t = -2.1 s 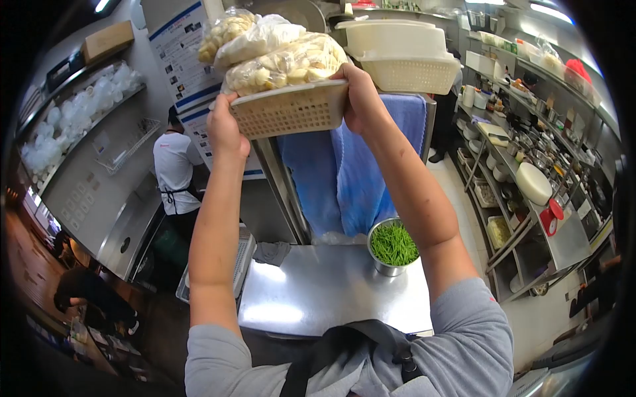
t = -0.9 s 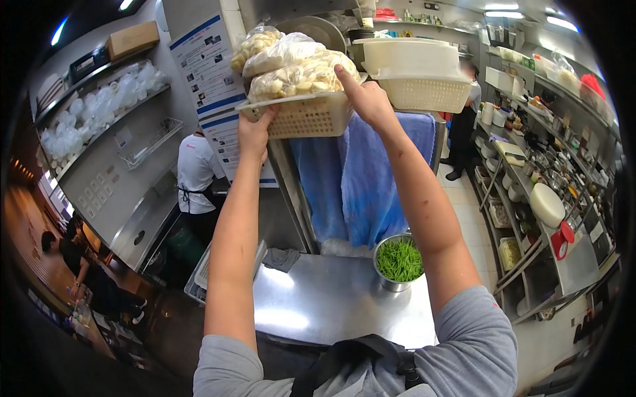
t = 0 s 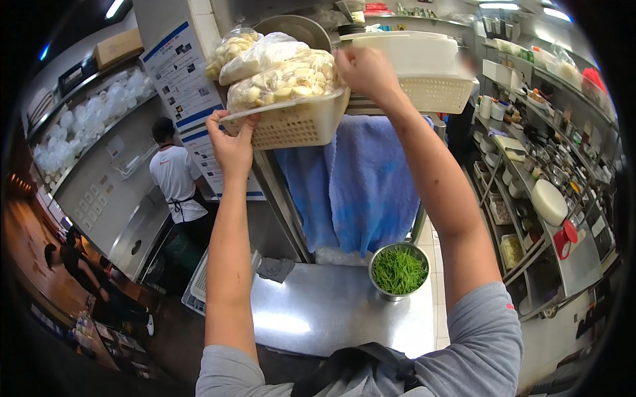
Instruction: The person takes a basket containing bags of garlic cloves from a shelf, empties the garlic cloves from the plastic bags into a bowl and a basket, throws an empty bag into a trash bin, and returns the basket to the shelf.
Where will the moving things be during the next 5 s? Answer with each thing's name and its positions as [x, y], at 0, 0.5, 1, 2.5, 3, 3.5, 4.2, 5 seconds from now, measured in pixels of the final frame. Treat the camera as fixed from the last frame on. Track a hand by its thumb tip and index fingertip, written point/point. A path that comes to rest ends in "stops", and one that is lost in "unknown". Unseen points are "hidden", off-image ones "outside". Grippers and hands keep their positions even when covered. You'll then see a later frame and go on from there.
cream perforated plastic basket: [288, 120] [287, 123] [290, 124] [286, 121] [285, 127] [285, 122] [258, 263] [317, 340]
shallow metal bowl: [294, 33] [279, 30] [282, 32] [300, 283] stops
large clear garlic bag: [283, 81] [283, 85] [284, 85] [283, 84] [279, 85] [273, 80] [252, 210] [328, 343]
left hand: [255, 115]/[229, 115] [255, 116]/[229, 114] [253, 117]/[228, 117] [223, 110]/[253, 105] [221, 118]/[244, 111] [206, 114]/[227, 105] [163, 254]/[183, 229] [287, 363]/[289, 350]
right hand: [338, 51]/[344, 64] [293, 33]/[290, 19] [294, 35]/[291, 22] [335, 73]/[309, 88] [337, 74]/[320, 81] [342, 76]/[319, 78] [336, 205]/[297, 190] [354, 340]/[351, 328]

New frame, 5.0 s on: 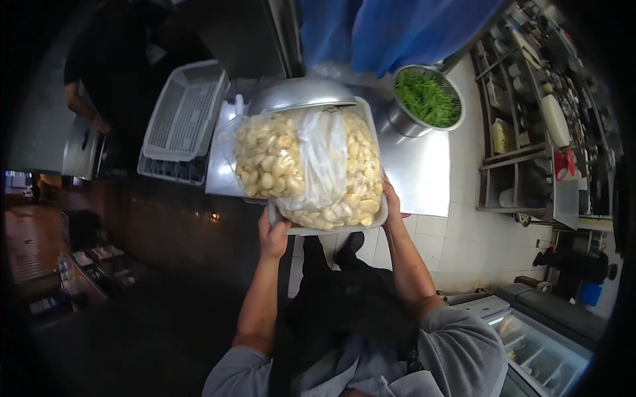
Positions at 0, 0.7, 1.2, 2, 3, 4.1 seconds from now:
cream perforated plastic basket: [328, 179] [326, 165] stops
small clear garlic bag: [266, 156] [243, 173] [229, 173] [238, 166] [227, 152] [231, 160]
large clear garlic bag: [343, 184] [331, 175] stops
left hand: [283, 221]/[284, 199] [228, 180]/[239, 190] [240, 165]/[215, 168] [226, 156]/[223, 153] [248, 149]/[244, 144] [243, 167]/[218, 157]
right hand: [380, 180]/[370, 163] [396, 161]/[397, 154] [279, 219]/[279, 210] [255, 168]/[282, 155] [266, 144]/[256, 142] [222, 138]/[222, 137]

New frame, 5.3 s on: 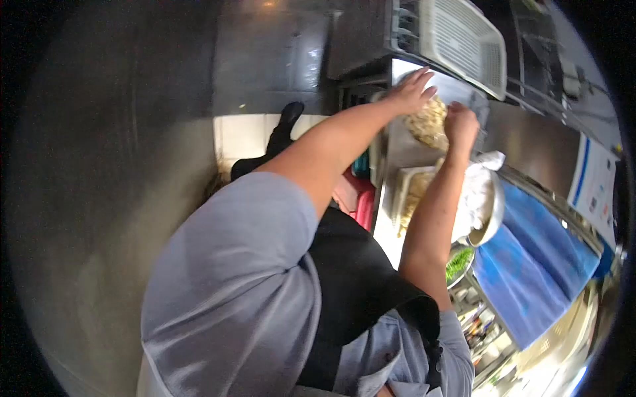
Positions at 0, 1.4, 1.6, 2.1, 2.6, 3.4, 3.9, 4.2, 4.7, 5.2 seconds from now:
shallow metal bowl: [485, 206] [485, 206] [485, 206] [485, 206] [485, 206] [485, 206] [485, 206] [501, 202] [548, 149] [483, 111]
left hand: [433, 90]/[430, 75] [256, 92]/[254, 92] [252, 91]/[248, 93] [290, 65]/[289, 62] [284, 73]/[285, 73] [339, 90]/[331, 99] [423, 74]/[426, 75] [437, 101]/[444, 97] [444, 120]/[452, 102] [431, 136]/[459, 105]
right hand: [448, 107]/[448, 104] [395, 72]/[406, 59] [391, 70]/[401, 57] [401, 82]/[413, 70] [390, 67]/[406, 58] [395, 66]/[408, 50] [496, 224]/[521, 213] [496, 234]/[515, 216] [535, 175]/[551, 176] [461, 132]/[457, 129]

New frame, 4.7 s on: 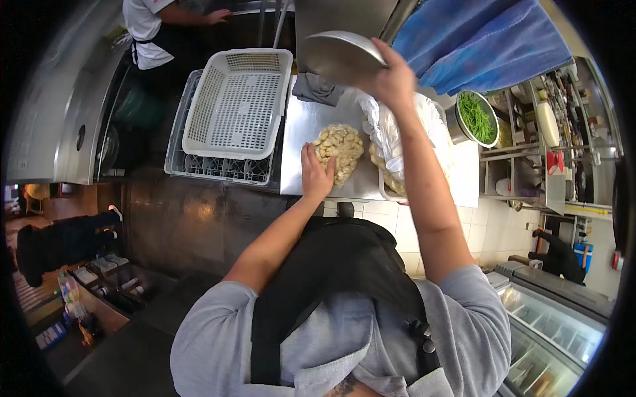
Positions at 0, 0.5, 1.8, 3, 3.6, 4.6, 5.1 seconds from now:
small clear garlic bag: [339, 152] [333, 152] [349, 152] [316, 107] [325, 125] stops
shallow metal bowl: [343, 60] [313, 97] [320, 113] stops
left hand: [331, 157]/[311, 144] [347, 170]/[313, 139] [351, 157]/[346, 139] [293, 96]/[287, 97] [307, 147]/[313, 156] [329, 156]/[324, 158] [330, 179]/[328, 176]
right hand: [379, 68]/[376, 41] [338, 108]/[335, 109] [362, 148]/[361, 145] [323, 156]/[330, 144] [350, 176]/[346, 163] [348, 160]/[355, 160] [350, 159]/[356, 164]

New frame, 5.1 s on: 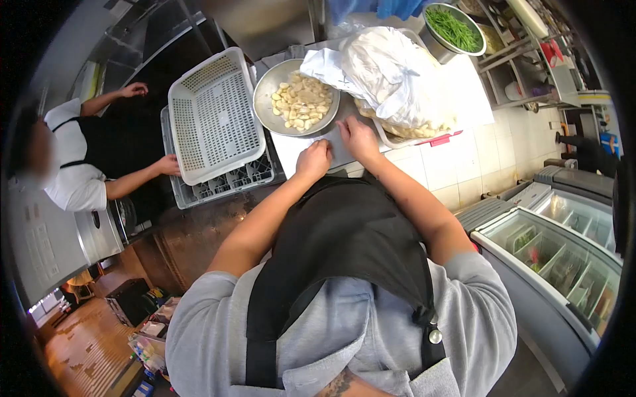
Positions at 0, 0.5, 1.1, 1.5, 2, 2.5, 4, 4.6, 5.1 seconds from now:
small clear garlic bag: [302, 100] [299, 99] [297, 90] [300, 97] [289, 97] [288, 89] [277, 76] [287, 70] [275, 65]
left hand: [329, 150]/[326, 147] [312, 144]/[303, 153] [288, 103]/[285, 102] [283, 87]/[279, 87] [271, 82]/[266, 77] [260, 74]/[258, 71] [266, 76]/[259, 66] [294, 76]/[293, 57] [274, 87]/[264, 80]
right hand: [339, 123]/[347, 124] [322, 99]/[319, 94] [293, 65]/[294, 65] [311, 75]/[312, 71] [316, 90]/[309, 82] [305, 76]/[302, 74] [300, 59]/[289, 59] [304, 72]/[287, 49] [290, 62]/[284, 50]

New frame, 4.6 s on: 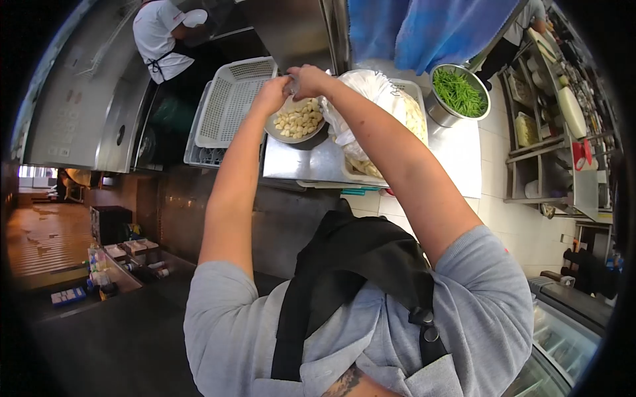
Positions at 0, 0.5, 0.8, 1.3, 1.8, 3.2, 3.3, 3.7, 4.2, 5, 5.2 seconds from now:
small clear garlic bag: [291, 87] [284, 80] [286, 78] [456, 69] [568, 69] hidden hidden hidden hidden hidden hidden
knotted white plastic bag: [362, 107] [362, 107] [362, 107] [362, 107] [362, 107] [362, 107] [362, 107] [360, 114] [451, 104] [467, 174] [450, 165]
crumpled white paper: [331, 117] [331, 117] [331, 117] [331, 117] [331, 117] [319, 95] [316, 94] [318, 98] [338, 101] [306, 104] [311, 98]
left hand: [286, 92]/[291, 78] [274, 96]/[271, 88] [281, 97]/[277, 92] [286, 100]/[280, 95] [474, 115]/[471, 108] [348, 118]/[337, 119] [343, 121]/[335, 122] [328, 125]/[321, 122] [332, 111]/[325, 103] [280, 109]/[275, 105] [295, 102]/[288, 97]
right hand: [296, 91]/[292, 70] [289, 81]/[291, 71] [292, 80]/[291, 73] [463, 63]/[451, 54] [566, 72]/[566, 68] [495, 138]/[491, 134] [465, 121]/[458, 117] [369, 104]/[375, 94] [493, 72]/[477, 57] [492, 162]/[488, 157] [480, 160]/[476, 156]

